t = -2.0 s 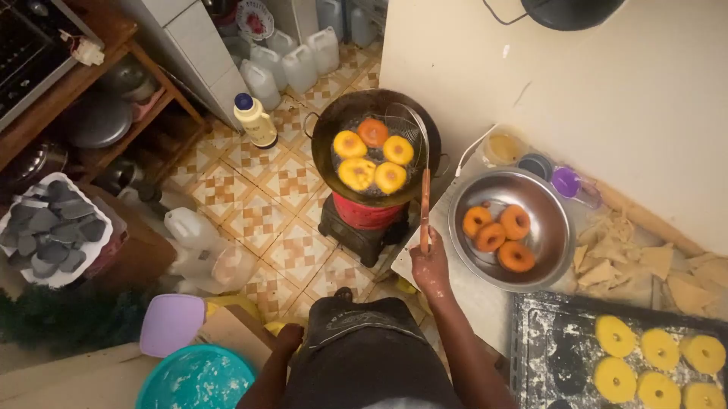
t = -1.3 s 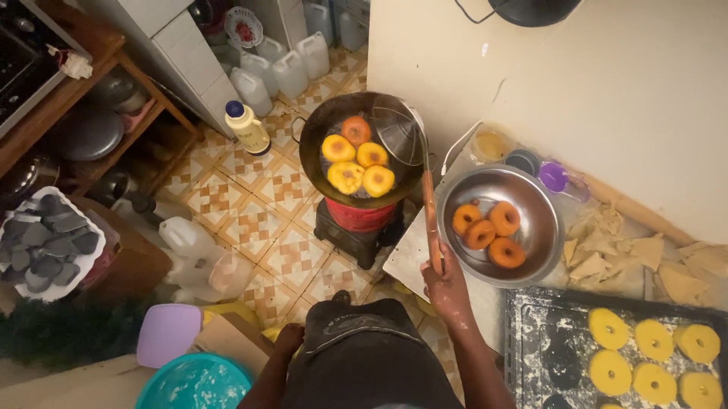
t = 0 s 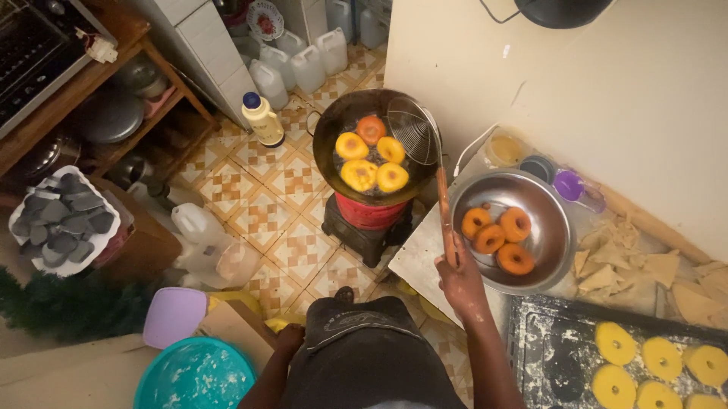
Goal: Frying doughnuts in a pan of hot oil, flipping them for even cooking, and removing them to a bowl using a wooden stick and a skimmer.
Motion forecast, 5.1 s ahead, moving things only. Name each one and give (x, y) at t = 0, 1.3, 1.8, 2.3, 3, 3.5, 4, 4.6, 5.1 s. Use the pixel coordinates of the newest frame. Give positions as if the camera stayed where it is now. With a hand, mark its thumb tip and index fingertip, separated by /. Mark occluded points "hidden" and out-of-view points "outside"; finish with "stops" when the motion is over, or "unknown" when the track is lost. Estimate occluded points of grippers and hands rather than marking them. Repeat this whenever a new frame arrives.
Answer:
wire skimmer with wooden handle: (440, 170) (437, 168) (419, 192) (413, 193) (414, 190) (410, 187) (420, 188) (415, 189) (426, 189)
left hand: (302, 340)/(305, 333) (308, 341)/(308, 339) (308, 336)/(309, 337) (306, 341)/(306, 337) (304, 339)/(306, 336) (307, 342)/(305, 341) (311, 344)/(307, 344) (320, 347)/(313, 354) (314, 354)/(312, 366)
right hand: (439, 257)/(445, 231) (434, 262)/(448, 235) (424, 282)/(433, 258) (422, 275)/(430, 255) (438, 268)/(442, 241) (447, 266)/(459, 243) (454, 272)/(451, 240) (452, 278)/(451, 249) (465, 280)/(466, 249)

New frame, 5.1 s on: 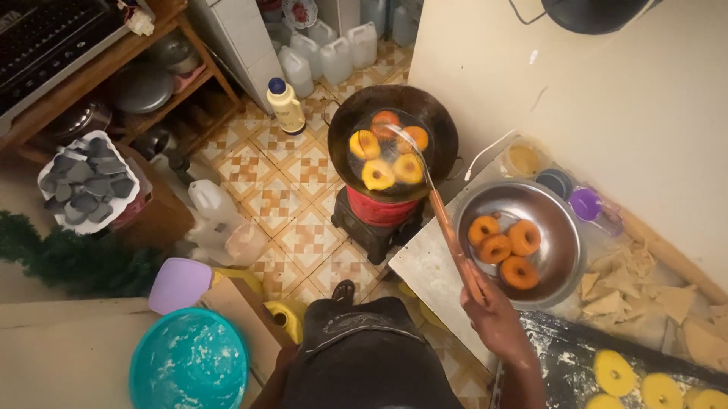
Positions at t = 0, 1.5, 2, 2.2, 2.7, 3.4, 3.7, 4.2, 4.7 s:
wire skimmer with wooden handle: (433, 192) (449, 162) (441, 167) (425, 168) (429, 167) (404, 161) (392, 164) (412, 183) (407, 165)
yellow-orange ring doughnut: (364, 144) (364, 144) (364, 144) (364, 144) (364, 144) (364, 144) (349, 157) (345, 156) (357, 138)
left hand: (307, 344)/(305, 355) (311, 337)/(305, 344) (313, 339)/(304, 345) (312, 338)/(306, 342) (314, 339)/(306, 342) (310, 344)/(303, 346) (311, 338)/(304, 345) (310, 345)/(303, 347) (308, 336)/(302, 340)
right hand: (461, 288)/(467, 257) (436, 244)/(455, 220) (432, 257)/(448, 233) (425, 263)/(436, 235) (421, 256)/(434, 230) (411, 243)/(419, 212) (404, 252)/(412, 220) (432, 283)/(439, 251) (411, 255)/(422, 220)

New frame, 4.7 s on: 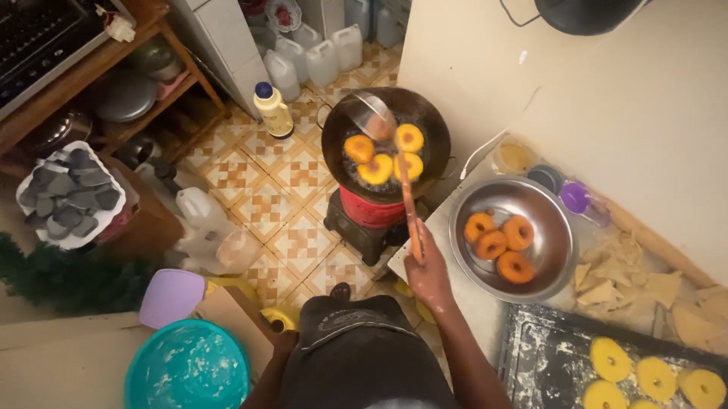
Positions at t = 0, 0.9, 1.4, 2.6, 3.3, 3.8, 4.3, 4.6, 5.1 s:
wire skimmer with wooden handle: (403, 165) (420, 181) (396, 178) (455, 175) (450, 169) (457, 174) (460, 173) (456, 173) (450, 169)
right hand: (411, 254)/(419, 219) (438, 278)/(445, 246) (433, 274)/(428, 237) (448, 278)/(462, 246) (438, 266)/(455, 238) (443, 270)/(459, 243) (443, 269)/(462, 242) (441, 266)/(459, 240) (433, 259)/(451, 236)

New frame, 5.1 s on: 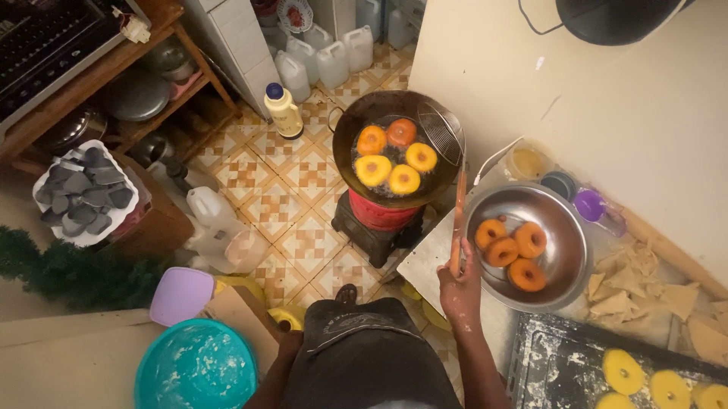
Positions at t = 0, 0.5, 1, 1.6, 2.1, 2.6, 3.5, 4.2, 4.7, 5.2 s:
wire skimmer with wooden handle: (462, 174) (446, 180) (449, 186) (450, 191) (430, 194) (434, 196) (470, 173) (440, 181) (446, 196) (448, 200)
yellow-orange ring doughnut: (421, 157) (421, 157) (406, 163) (401, 162) (416, 164) stops
right hand: (443, 264)/(461, 241) (433, 260)/(449, 240) (443, 286)/(457, 257) (447, 298)/(461, 266) (433, 294)/(443, 262) (436, 291)/(447, 261) (438, 280)/(447, 258) (423, 279)/(425, 270) (426, 288)/(429, 279) (427, 290)/(428, 278)

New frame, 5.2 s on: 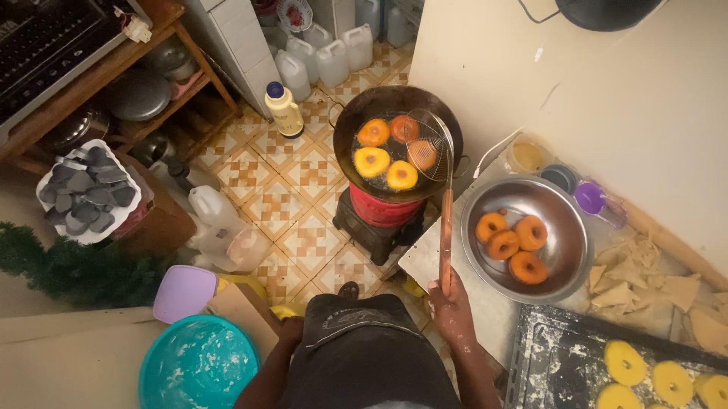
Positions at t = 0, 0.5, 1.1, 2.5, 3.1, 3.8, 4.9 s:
wire skimmer with wooden handle: (448, 191) (429, 167) (407, 167) (435, 161) (444, 141) (434, 149) (442, 141)
dark golden-brown doughnut: (404, 128) (404, 128) (404, 128) (404, 128) (404, 128) (388, 138) (395, 131)
right hand: (428, 280)/(429, 269) (417, 258)/(422, 239) (403, 245)/(405, 246) (417, 261)/(427, 243) (440, 218)/(440, 214) (447, 236)/(457, 217) (449, 217)/(453, 201)

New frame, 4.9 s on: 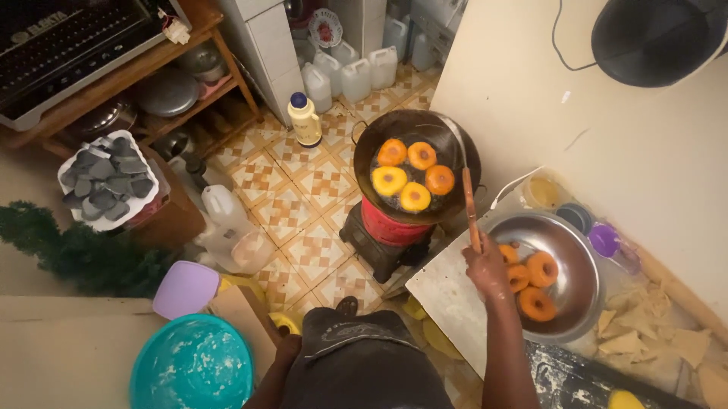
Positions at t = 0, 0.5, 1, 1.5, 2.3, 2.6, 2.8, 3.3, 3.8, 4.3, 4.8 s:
wire skimmer with wooden handle: (466, 170) (472, 170) (461, 188) (475, 193) (476, 216) (478, 220) (478, 221) (483, 227) (463, 220) (480, 210) (449, 211)
left hand: (310, 339)/(307, 344) (310, 344)/(302, 348) (311, 340)/(305, 348) (309, 340)/(306, 348) (313, 343)/(307, 349) (312, 341)/(309, 349) (308, 342)/(304, 346) (309, 348)/(304, 356) (310, 347)/(304, 353) (312, 348)/(302, 355) (300, 333)/(291, 333)
right hand: (466, 246)/(471, 230) (481, 258)/(485, 237) (478, 282)/(492, 259) (475, 284)/(482, 263) (497, 310)/(507, 288) (513, 316)/(510, 290) (519, 323)/(523, 290) (537, 336)/(533, 294) (501, 326)/(505, 292) (486, 309)/(501, 279) (464, 308)/(476, 280)

